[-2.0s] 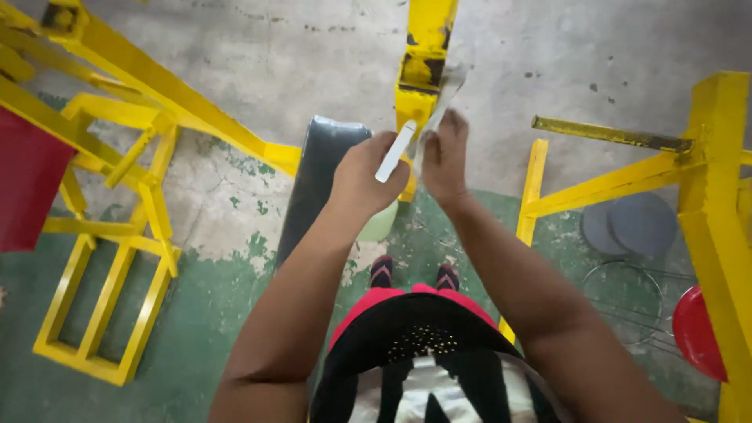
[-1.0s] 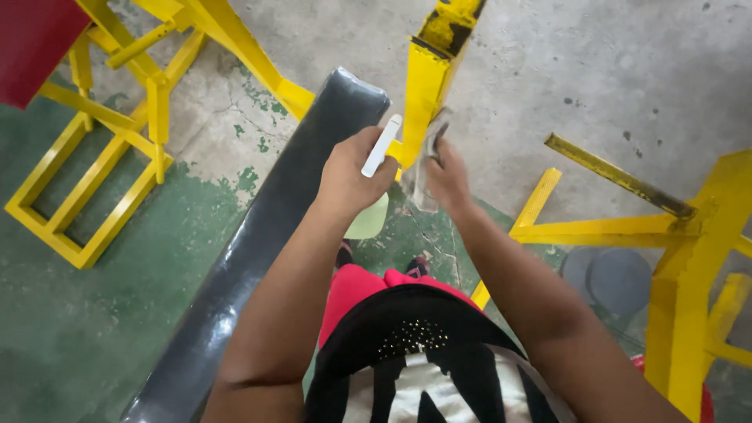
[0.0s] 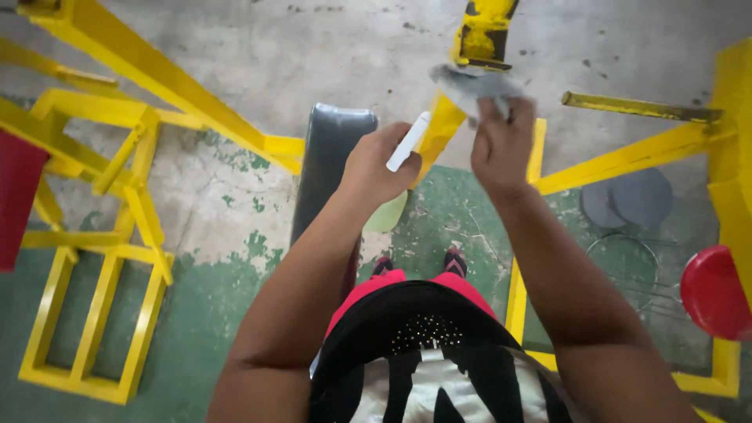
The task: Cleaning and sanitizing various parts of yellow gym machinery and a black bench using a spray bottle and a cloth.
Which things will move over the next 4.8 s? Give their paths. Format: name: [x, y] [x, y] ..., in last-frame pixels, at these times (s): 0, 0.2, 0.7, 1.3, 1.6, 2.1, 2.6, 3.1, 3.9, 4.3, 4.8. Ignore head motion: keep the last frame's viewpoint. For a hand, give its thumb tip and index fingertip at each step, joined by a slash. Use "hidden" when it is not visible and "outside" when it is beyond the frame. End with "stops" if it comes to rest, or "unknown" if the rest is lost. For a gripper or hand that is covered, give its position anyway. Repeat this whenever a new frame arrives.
pale green spray bottle with white nozzle: [397, 160] [400, 155] [367, 135] [354, 135] [350, 125] [425, 39] [460, 16] [582, 70] [471, 224] [409, 298] [377, 273]
gray-white cleaning cloth: [476, 88] [471, 97] [410, 85] [426, 90] [476, 71] outside [503, 43] outside [465, 121] [414, 186] [408, 180]
left hand: [414, 154]/[416, 133] [419, 150]/[421, 128] [382, 129]/[385, 108] [371, 129]/[373, 111] [369, 117]/[370, 94] [456, 29]/outside [487, 10]/outside [615, 51]/[588, 41] [480, 216]/[465, 198] [417, 292]/[405, 276] [377, 262]/[369, 250]
right hand: [483, 125]/[477, 101] [479, 131]/[471, 105] [429, 143]/[412, 105] [425, 131]/[431, 108] [442, 105]/[447, 92] outside outside [502, 60]/[493, 41] [467, 104]/[457, 99] [421, 180]/[415, 175] [414, 180]/[409, 164]

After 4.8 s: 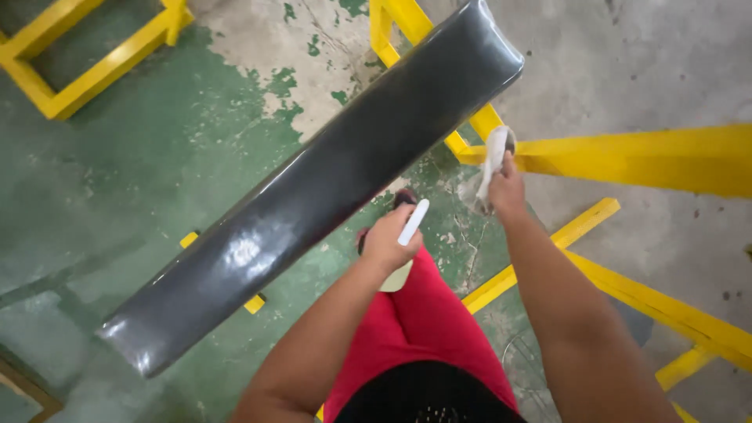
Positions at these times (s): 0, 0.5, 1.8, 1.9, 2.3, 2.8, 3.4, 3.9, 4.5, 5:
pale green spray bottle with white nozzle: [407, 236] [443, 170] [446, 139] [448, 137] [456, 140] [452, 146] [457, 146] [464, 139] [466, 143] [503, 146]
gray-white cleaning cloth: [491, 165] [502, 144] [486, 128] [499, 139] [506, 142] [505, 143] [486, 130] [527, 128] [527, 143] [593, 150]
left hand: [417, 228]/[417, 208] [452, 167]/[453, 152] [458, 135]/[462, 125] [459, 134]/[463, 124] [465, 136]/[471, 125] [462, 143]/[468, 135] [467, 141]/[474, 135] [472, 137]/[479, 127] [475, 141]/[479, 134] [507, 147]/[507, 142]
right hand: [497, 171]/[506, 151] [496, 160]/[515, 147] [477, 145]/[494, 132] [487, 151]/[509, 142] [499, 149]/[516, 144] [491, 154]/[507, 143] [475, 144]/[487, 133] [508, 143]/[515, 132] [508, 161]/[518, 151] [557, 172]/[570, 158]

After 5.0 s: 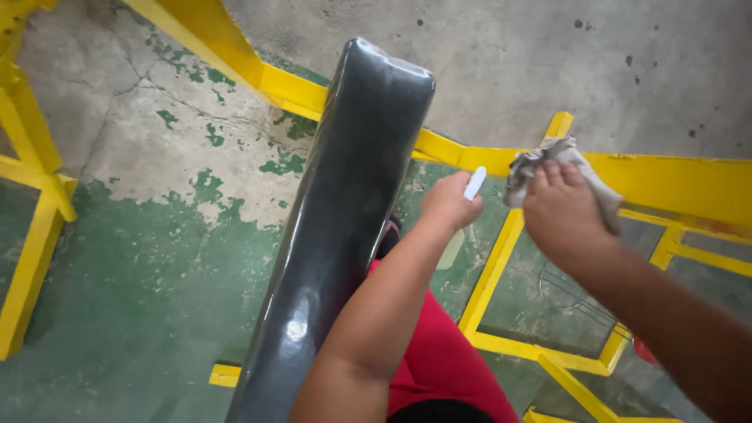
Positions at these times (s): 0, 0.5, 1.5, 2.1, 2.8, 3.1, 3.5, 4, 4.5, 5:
pale green spray bottle with white nozzle: [470, 194] [457, 157] [512, 166] [521, 170] [618, 188] [620, 189] [451, 186] [362, 219] [376, 139] [370, 104]
gray-white cleaning cloth: [559, 168] [477, 148] [556, 154] outside outside [643, 182] [467, 188] [377, 169] [415, 53] [376, 77]
left hand: [476, 196]/[471, 186] [462, 164]/[459, 161] [527, 176]/[518, 170] [532, 182]/[530, 171] [636, 206]/[645, 179] [651, 210]/[649, 188] [470, 195]/[473, 175] [378, 203]/[374, 189] [386, 125]/[383, 112] [379, 93]/[377, 85]
right hand: [537, 205]/[540, 181] [456, 175]/[459, 154] [523, 189]/[530, 153] [669, 257]/[693, 204] [702, 267]/[744, 211] [570, 200]/[589, 160] [484, 182]/[473, 157] [366, 207]/[367, 180] [404, 73]/[411, 53] [373, 103]/[374, 76]

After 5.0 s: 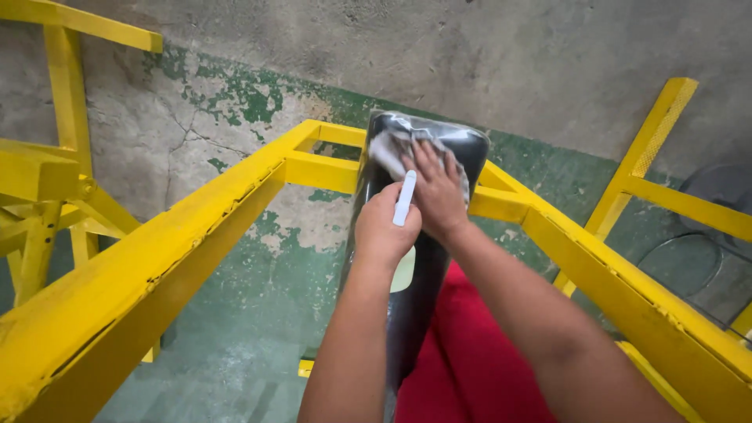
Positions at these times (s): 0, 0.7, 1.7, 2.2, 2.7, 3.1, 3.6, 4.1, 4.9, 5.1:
pale green spray bottle with white nozzle: [401, 215] [383, 229] [338, 298] [352, 366] [365, 319] [365, 302] [358, 328] [360, 316] [331, 304] [321, 314]
gray-white cleaning cloth: [409, 154] [472, 99] [368, 182] [362, 272] [404, 151] [360, 157] [347, 236] [398, 198] [392, 167] [391, 142]
left hand: [410, 204]/[408, 185] [394, 221]/[390, 202] [349, 287]/[344, 271] [362, 358]/[358, 337] [373, 311]/[368, 290] [372, 291]/[365, 270] [363, 310]/[353, 288] [368, 305]/[361, 281] [344, 297]/[348, 281] [335, 306]/[339, 289]
right hand: [408, 185]/[406, 153] [465, 115]/[473, 116] [355, 224]/[350, 203] [370, 302]/[352, 286] [398, 187]/[390, 161] [382, 182]/[366, 167] [353, 253]/[346, 236] [421, 226]/[410, 207] [398, 197]/[398, 174] [376, 164]/[382, 140]

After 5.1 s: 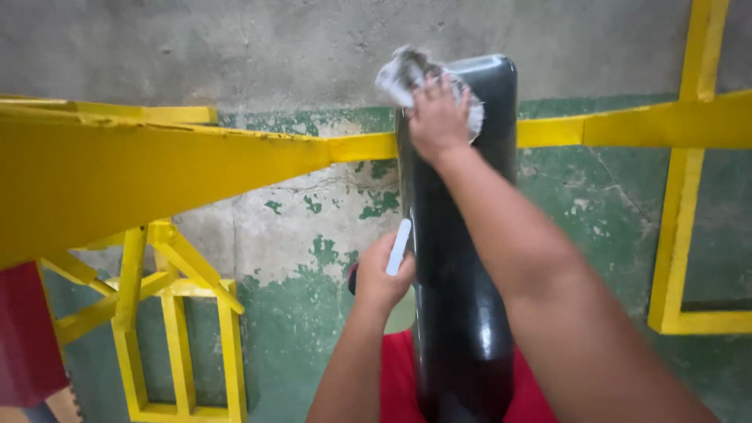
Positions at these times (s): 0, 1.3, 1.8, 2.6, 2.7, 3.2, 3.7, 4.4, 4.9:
pale green spray bottle with white nozzle: [394, 266] [446, 234] [415, 229] [436, 216] [447, 209] [438, 228] [401, 242] [331, 211] [315, 221]
gray-white cleaning cloth: [423, 86] [473, 175] [467, 205] [468, 203] [468, 195] [467, 205] [459, 270] [363, 126] [361, 128]
left hand: [406, 252]/[407, 237] [454, 231]/[451, 220] [425, 226]/[428, 211] [450, 212]/[442, 194] [454, 214]/[442, 188] [448, 229]/[443, 203] [409, 240]/[411, 228] [346, 202]/[345, 189] [329, 210]/[327, 196]
right hand: [414, 112]/[414, 89] [470, 208]/[465, 181] [449, 231]/[460, 196] [446, 234]/[453, 199] [449, 228]/[457, 195] [450, 233]/[461, 195] [449, 296]/[446, 273] [359, 150]/[358, 130] [361, 160]/[362, 134]

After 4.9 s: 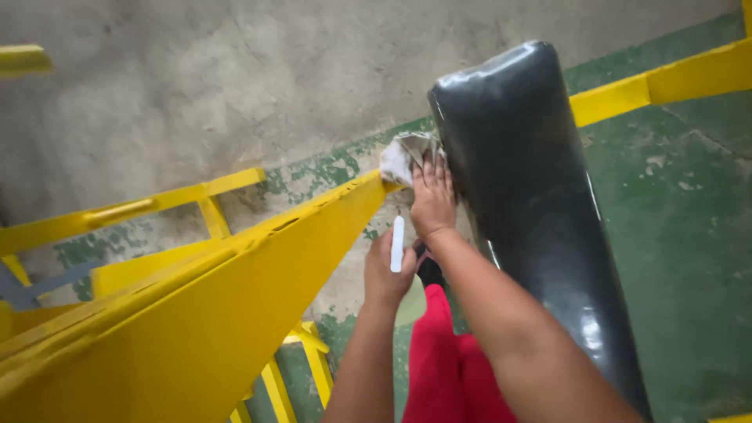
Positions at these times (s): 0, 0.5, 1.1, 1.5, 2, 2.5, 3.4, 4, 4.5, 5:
pale green spray bottle with white nozzle: [396, 262] [381, 309] [352, 421] outside outside hidden hidden hidden hidden hidden
gray-white cleaning cloth: [411, 159] [381, 174] [311, 241] [317, 238] hidden hidden hidden hidden hidden hidden
left hand: [407, 249]/[401, 235] [394, 294]/[386, 264] [374, 406]/[349, 382] outside unknown
right hand: [419, 189]/[413, 164] [389, 201]/[380, 175] [318, 275]/[282, 226] [317, 290]/[299, 247] unknown

